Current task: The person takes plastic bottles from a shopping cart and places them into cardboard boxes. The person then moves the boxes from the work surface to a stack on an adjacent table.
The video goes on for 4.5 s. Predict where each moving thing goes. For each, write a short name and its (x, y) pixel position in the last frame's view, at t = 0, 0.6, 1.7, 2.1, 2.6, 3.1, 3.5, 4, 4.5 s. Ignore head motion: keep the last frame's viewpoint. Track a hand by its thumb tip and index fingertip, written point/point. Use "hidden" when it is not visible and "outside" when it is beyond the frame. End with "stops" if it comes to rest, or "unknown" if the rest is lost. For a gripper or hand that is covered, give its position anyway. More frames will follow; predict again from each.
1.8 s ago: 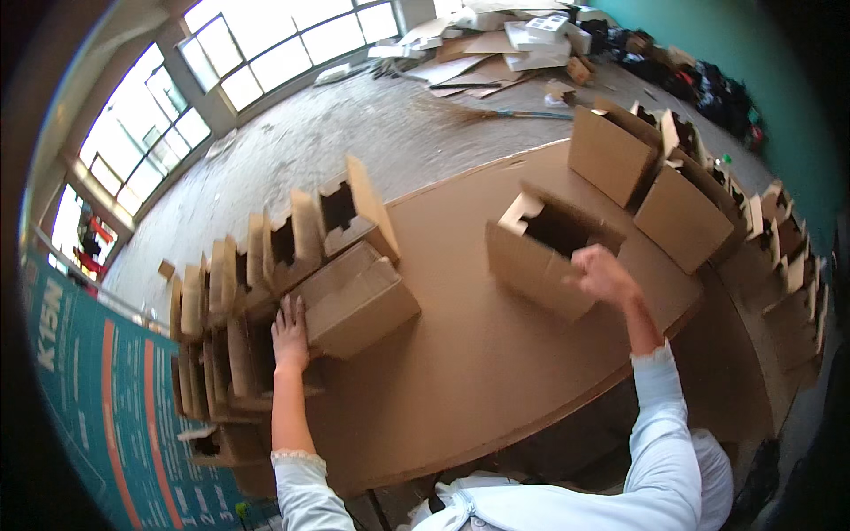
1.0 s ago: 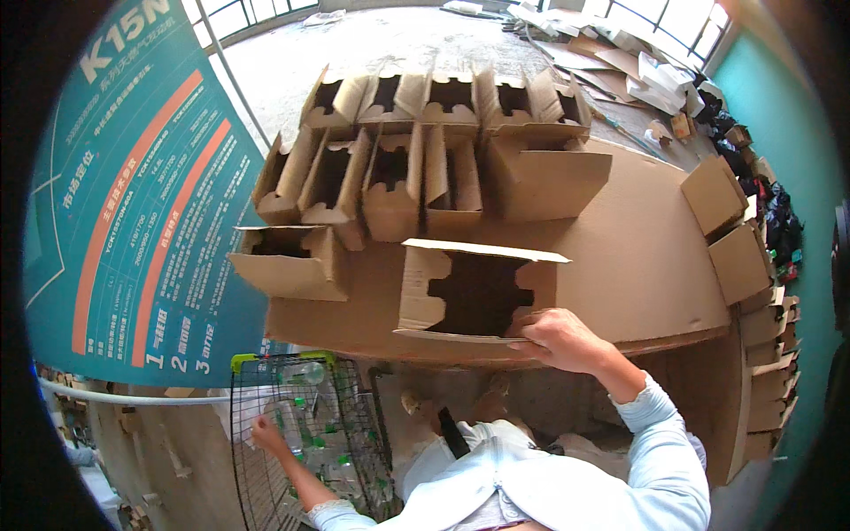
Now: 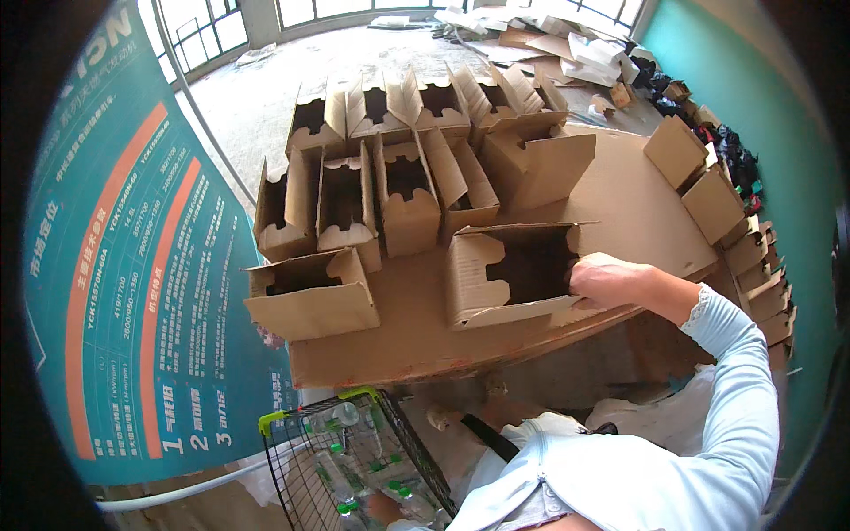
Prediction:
brown cardboard box: (518, 275) (514, 304) (514, 287) (515, 288) (515, 294) (514, 289) (510, 289) (530, 277) (531, 292)
clear plastic bottle with green cap: hidden (316, 453) (513, 292) (513, 292) (513, 292) (513, 292) (513, 292) (513, 292) hidden
clear plastic bottle with green cap: hidden hidden hidden hidden hidden hidden (330, 514) (488, 219) (475, 347)
left hand: (404, 507)/(375, 500) (320, 501)/(263, 462) (299, 428)/(304, 428) (416, 461)/(399, 460) (410, 452)/(389, 449) (405, 450)/(396, 439) (352, 519)/(337, 513) (572, 265)/(536, 219) (526, 332)/(511, 322)
right hand: (580, 309)/(584, 296) (579, 318)/(576, 311) (568, 315)/(576, 305) (576, 312)/(578, 301) (579, 313)/(582, 300) (574, 314)/(576, 300) (560, 320)/(559, 306) (577, 308)/(580, 301) (583, 325)/(587, 318)

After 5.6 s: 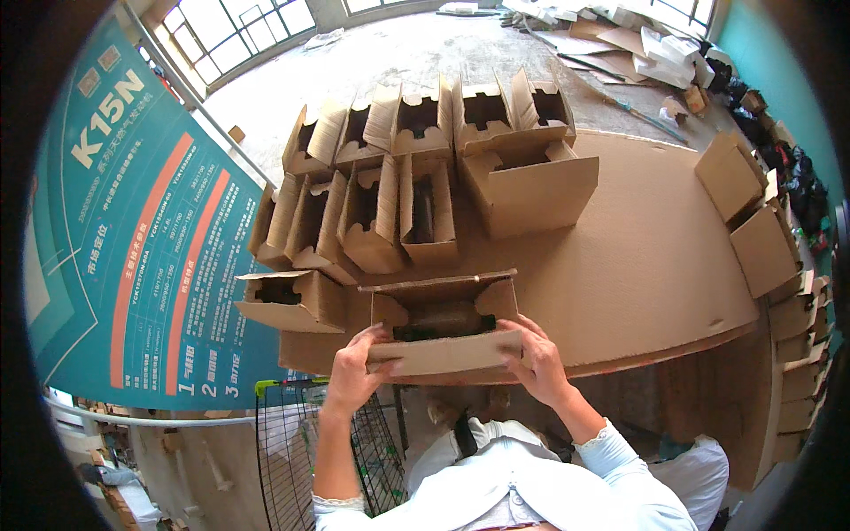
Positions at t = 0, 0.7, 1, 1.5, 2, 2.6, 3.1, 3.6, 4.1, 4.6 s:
brown cardboard box: (442, 323) (446, 332) (451, 327) (583, 292) (624, 161) (591, 120) (597, 131) (594, 121) stops
brown cardboard box: (730, 177) (730, 177) (730, 177) (730, 177) (730, 177) (730, 177) (731, 182) (685, 235) (496, 315) (462, 307)
left hand: (403, 368)/(385, 331) (400, 382)/(420, 302) (390, 370)/(418, 298) (535, 362)/(554, 284) (619, 214)/(605, 172) (588, 172)/(586, 145) (595, 182)/(590, 144) (638, 249)/(656, 188) (456, 381)/(459, 373) (319, 430)/(313, 425)
right hand: (499, 360)/(507, 319) (498, 376)/(543, 324) (481, 368)/(529, 334) (599, 314)/(629, 281) (629, 198)/(628, 186) (591, 138)/(593, 130) (750, 202)/(750, 194) (720, 269)/(722, 273) (563, 370)/(546, 356) (521, 361)/(509, 351)

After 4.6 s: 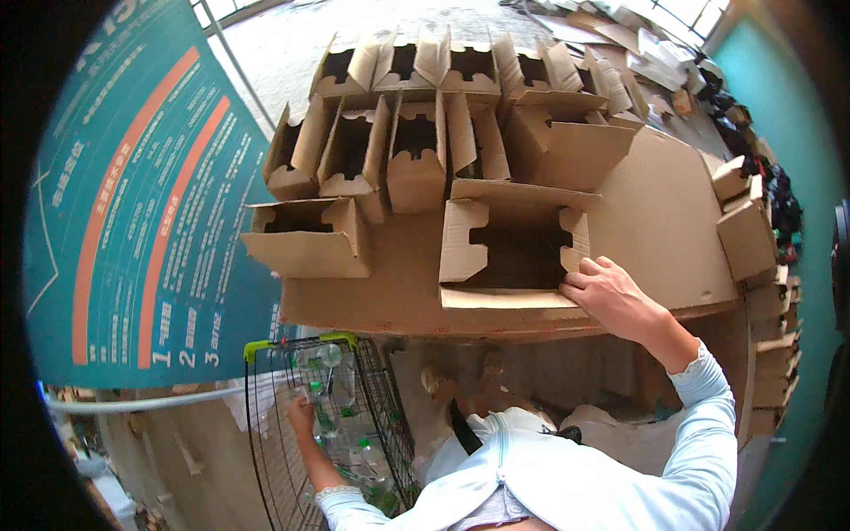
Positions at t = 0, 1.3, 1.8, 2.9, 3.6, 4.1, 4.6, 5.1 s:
brown cardboard box: (515, 250) (514, 271) (514, 276) (508, 267) (516, 277) (515, 282) (521, 283) (513, 278)
clear plastic bottle with green cap: hidden (318, 403) (293, 376) (509, 271) stops
left hand: (311, 401)/(304, 396) (354, 392)/(327, 385) (287, 391)/(239, 337) (500, 278)/(502, 242) (379, 392)/(360, 381) (331, 392)/(307, 387) (316, 368)/(303, 374) (317, 368)/(304, 387)
right hand: (582, 302)/(569, 292) (581, 320)/(565, 301) (588, 316)/(585, 307) (582, 315)/(572, 303) (597, 318)/(581, 306) (604, 325)/(583, 306) (608, 322)/(586, 302) (599, 320)/(581, 303)

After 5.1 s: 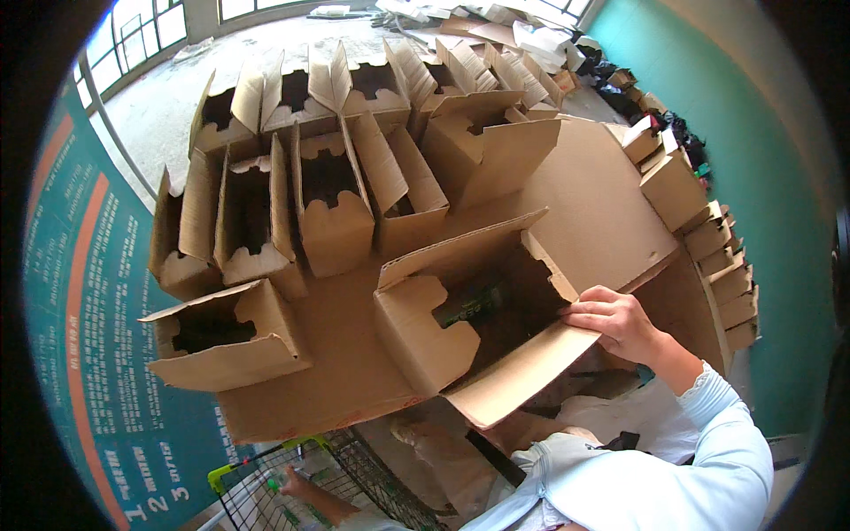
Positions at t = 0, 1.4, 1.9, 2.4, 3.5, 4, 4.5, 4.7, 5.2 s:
brown cardboard box: (478, 316) (502, 299) (474, 318) (472, 316) (575, 187) (566, 151) (566, 157) (578, 151) (578, 151)
brown cardboard box: (675, 189) (675, 189) (675, 189) (675, 189) (675, 189) (675, 189) (672, 199) (662, 209) (566, 276)
clear plastic bottle with green cap: (297, 506) (528, 335) hidden hidden hidden hidden hidden hidden hidden
left hand: (284, 462)/(280, 485) (497, 348)/(462, 300) (440, 343)/(414, 270) (432, 409)/(446, 298) (562, 203)/(563, 155) (540, 156)/(541, 115) (539, 167)/(543, 122) (562, 171)/(576, 125) (398, 400)/(368, 380)
right hand: (588, 328)/(567, 320) (563, 327)/(573, 285) (529, 306)/(527, 249) (537, 342)/(542, 305) (594, 195)/(604, 186) (600, 166)/(620, 149) (663, 206)/(667, 203) (660, 228)/(660, 227) (605, 304)/(598, 303)

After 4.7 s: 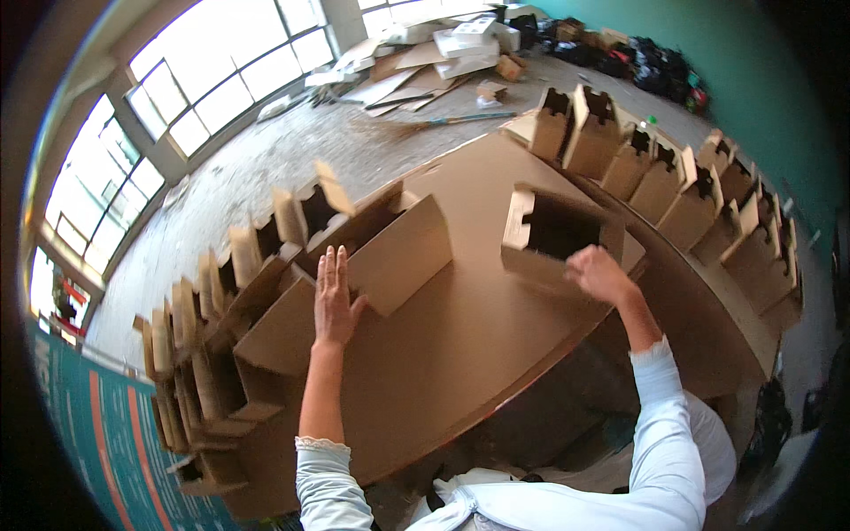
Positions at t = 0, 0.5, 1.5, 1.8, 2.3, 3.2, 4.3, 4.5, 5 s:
brown cardboard box: (564, 244) (327, 444) (263, 465) (265, 468) (252, 471) (276, 481) (299, 463) (293, 465) (275, 470)
clear plastic bottle with green cap: hidden hidden outside outside outside (326, 478) (298, 466) stops
clear plastic bottle with green cap: hidden hidden hidden hidden hidden hidden outside outside (192, 529)
left hand: (365, 296)/(341, 247) (271, 501)/(251, 491) outside outside outside (324, 483)/(334, 467) outside outside outside/(171, 530)
right hand: (568, 276)/(572, 271) (389, 457)/(378, 457) (310, 491)/(303, 487) (314, 492)/(306, 483) (314, 486)/(309, 481) (333, 500)/(333, 495) (353, 485)/(343, 479) (349, 486)/(339, 481) (338, 486)/(331, 479)

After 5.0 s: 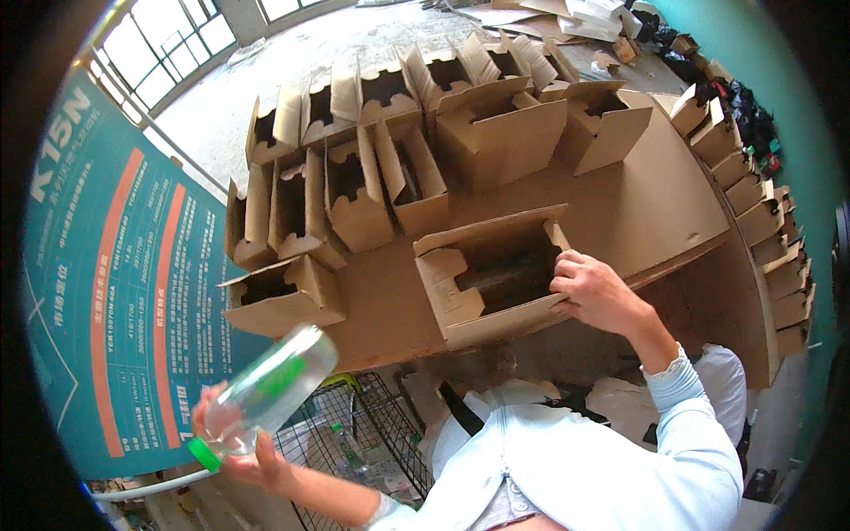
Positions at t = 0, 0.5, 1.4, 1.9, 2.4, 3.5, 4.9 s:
brown cardboard box: (494, 276) (549, 247) (532, 259) (519, 275) (525, 274) (663, 144) (652, 111)
clear plastic bottle with green cap: (266, 394) (515, 283) (507, 306) hidden hidden hidden hidden
left hand: (268, 436)/(211, 403) (516, 305)/(512, 280) (463, 345)/(454, 330) (465, 325)/(453, 258) (454, 351)/(463, 257) (665, 183)/(640, 144) (634, 155)/(634, 120)
right hand: (559, 307)/(559, 294) (565, 307)/(574, 296) (559, 311)/(551, 275) (548, 292)/(571, 236) (536, 320)/(557, 276) (647, 175)/(647, 165) (709, 145)/(709, 144)

